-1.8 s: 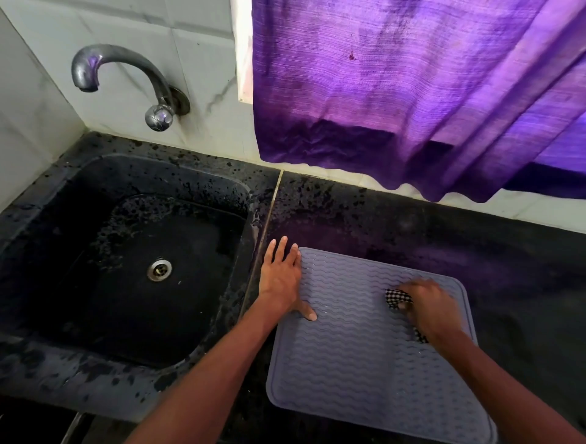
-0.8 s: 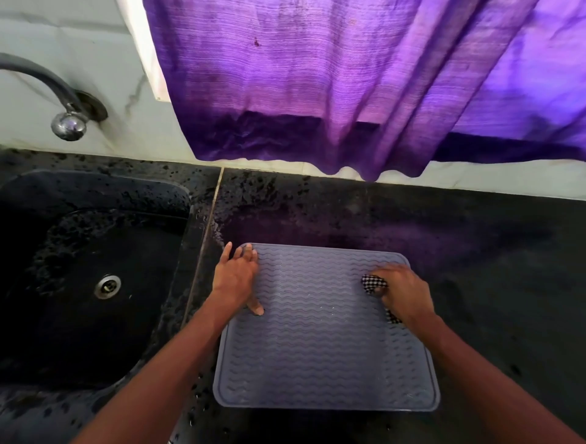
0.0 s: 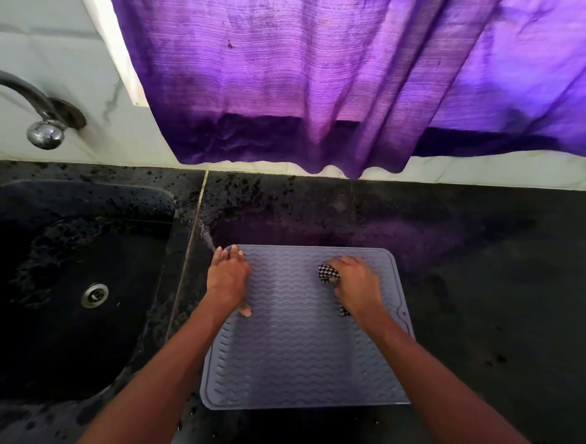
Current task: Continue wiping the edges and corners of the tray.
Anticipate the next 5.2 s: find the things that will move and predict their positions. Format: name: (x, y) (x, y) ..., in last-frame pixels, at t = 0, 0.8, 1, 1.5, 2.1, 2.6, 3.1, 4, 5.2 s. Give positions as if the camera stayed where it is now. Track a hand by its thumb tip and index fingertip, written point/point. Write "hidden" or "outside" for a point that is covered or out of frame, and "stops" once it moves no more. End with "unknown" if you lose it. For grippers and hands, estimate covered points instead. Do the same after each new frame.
black-and-white checkered cloth: (330, 276) (341, 281) (267, 283) (239, 292) (261, 280) (284, 285) (328, 280) (379, 286) (403, 286)
left hand: (248, 315)/(237, 246) (247, 324)/(229, 255) (240, 332)/(225, 254) (229, 333)/(223, 255) (230, 329)/(226, 252) (228, 331)/(226, 252) (225, 326)/(228, 253) (227, 272)/(236, 246) (228, 328)/(236, 250)
right hand: (338, 289)/(326, 267) (328, 291)/(331, 275) (257, 294)/(259, 278) (239, 300)/(237, 286) (257, 286)/(256, 275) (284, 293)/(280, 275) (329, 290)/(324, 277) (383, 296)/(372, 278) (410, 293)/(404, 282)

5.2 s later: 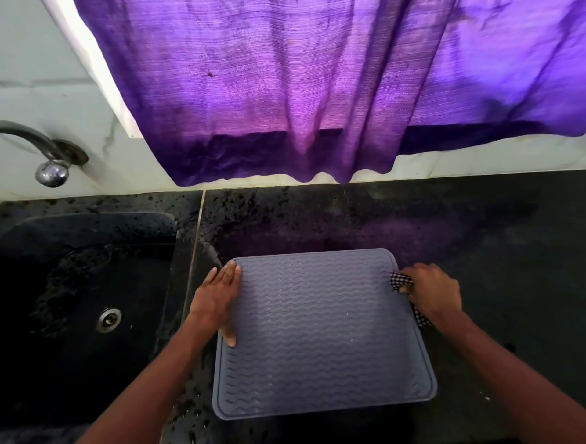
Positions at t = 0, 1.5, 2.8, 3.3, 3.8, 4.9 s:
black-and-white checkered cloth: (402, 283) (231, 338) (225, 376) (240, 436) (260, 387) (322, 315)
left hand: (235, 340)/(236, 263) (216, 291)/(229, 269) (260, 296)/(261, 267) (261, 296)/(261, 266) (242, 303)/(239, 270) (252, 367)/(233, 282)
right hand: (409, 289)/(402, 279) (244, 345)/(227, 326) (230, 381)/(215, 362) (262, 434)/(229, 418) (270, 398)/(247, 373) (338, 334)/(322, 310)

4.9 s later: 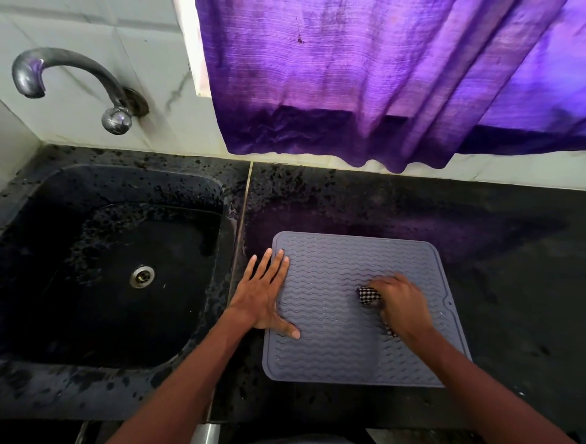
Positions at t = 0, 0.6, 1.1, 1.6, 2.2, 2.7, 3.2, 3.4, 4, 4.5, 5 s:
black-and-white checkered cloth: (369, 297) (318, 300) (400, 303) (330, 297) (401, 303) (407, 293) (397, 297) (437, 296) (380, 294) (440, 290) (387, 285)
left hand: (302, 335)/(285, 253) (314, 334)/(298, 254) (312, 331)/(297, 251) (310, 333)/(299, 255) (322, 336)/(298, 254) (312, 335)/(301, 254) stops
right hand: (384, 316)/(370, 292) (331, 314)/(316, 289) (416, 319)/(397, 296) (338, 302)/(327, 287) (414, 310)/(398, 294) (397, 303)/(394, 284) (403, 301)/(393, 283) (444, 301)/(432, 284) (386, 301)/(380, 290) (441, 293)/(447, 282) (387, 292)/(385, 275)

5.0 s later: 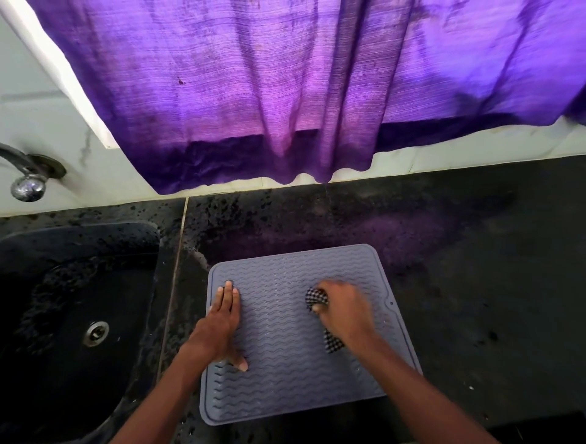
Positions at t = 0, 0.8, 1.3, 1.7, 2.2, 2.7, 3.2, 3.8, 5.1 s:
black-and-white checkered cloth: (318, 300) (399, 283) (386, 292) (414, 334) (398, 320) (430, 350) (420, 374) (421, 359) (325, 273)
left hand: (248, 369)/(231, 286) (266, 334)/(251, 277) (357, 285)/(379, 265) (354, 281)/(381, 262) (351, 284)/(378, 261) (352, 286)/(378, 262) (355, 284)/(379, 263) (357, 281)/(378, 263) (281, 315)/(262, 291)
right hand: (319, 307)/(315, 290) (396, 290)/(396, 281) (394, 297)/(383, 287) (418, 337)/(404, 330) (412, 323)/(392, 313) (431, 359)/(412, 343) (440, 379)/(410, 365) (424, 366)/(415, 354) (335, 279)/(326, 274)

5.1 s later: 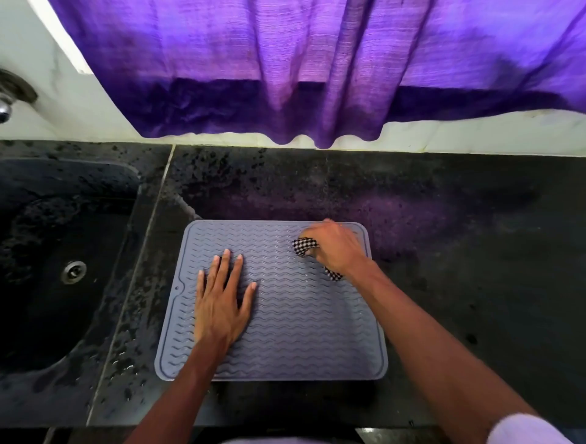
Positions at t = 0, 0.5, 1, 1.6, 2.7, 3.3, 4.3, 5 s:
black-and-white checkered cloth: (306, 247) (367, 251) (297, 252) (361, 253) (233, 278) (225, 280) (270, 275) (379, 277)
left hand: (251, 284)/(237, 256) (252, 283)/(236, 254) (253, 283)/(237, 254) (247, 282)/(234, 255) (184, 278)/(187, 254) (212, 265)/(219, 247) (212, 266)/(215, 244) (216, 266)/(218, 242)
right hand: (315, 256)/(307, 249) (375, 260)/(362, 244) (309, 262)/(298, 253) (365, 259)/(362, 248) (232, 285)/(228, 269) (226, 290)/(223, 278) (281, 284)/(264, 270) (383, 289)/(372, 268)

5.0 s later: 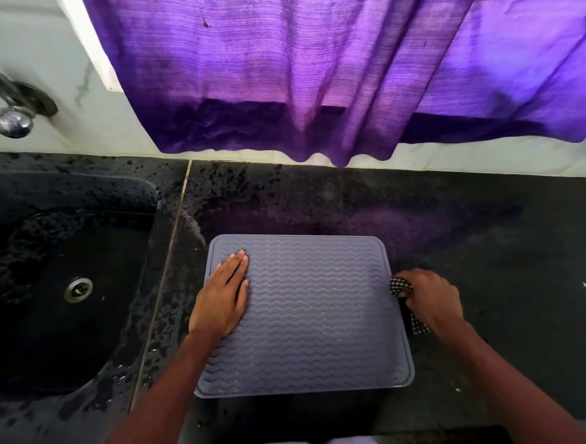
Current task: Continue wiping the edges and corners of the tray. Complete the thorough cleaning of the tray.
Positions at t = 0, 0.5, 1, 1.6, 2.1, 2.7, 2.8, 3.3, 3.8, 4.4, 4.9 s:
black-and-white checkered cloth: (401, 287) (316, 292) (394, 292) (246, 320) (198, 342) (239, 362) (249, 332) (233, 323) (333, 319) (289, 314) (380, 311)
left hand: (244, 280)/(243, 257) (244, 281)/(243, 257) (245, 281)/(244, 257) (255, 269)/(266, 249) (256, 271)/(268, 248) (241, 267)/(247, 249) (226, 290)/(234, 266) (235, 361)/(227, 273) (236, 362)/(225, 272) (259, 367)/(248, 278) (260, 366)/(247, 278)
right hand: (406, 298)/(393, 279) (324, 301)/(311, 283) (404, 304)/(392, 286) (238, 332)/(238, 320) (213, 349)/(199, 328) (243, 371)/(226, 349) (257, 344)/(240, 322) (246, 340)/(231, 317) (350, 335)/(330, 310) (302, 331)/(287, 307) (395, 327)/(378, 304)

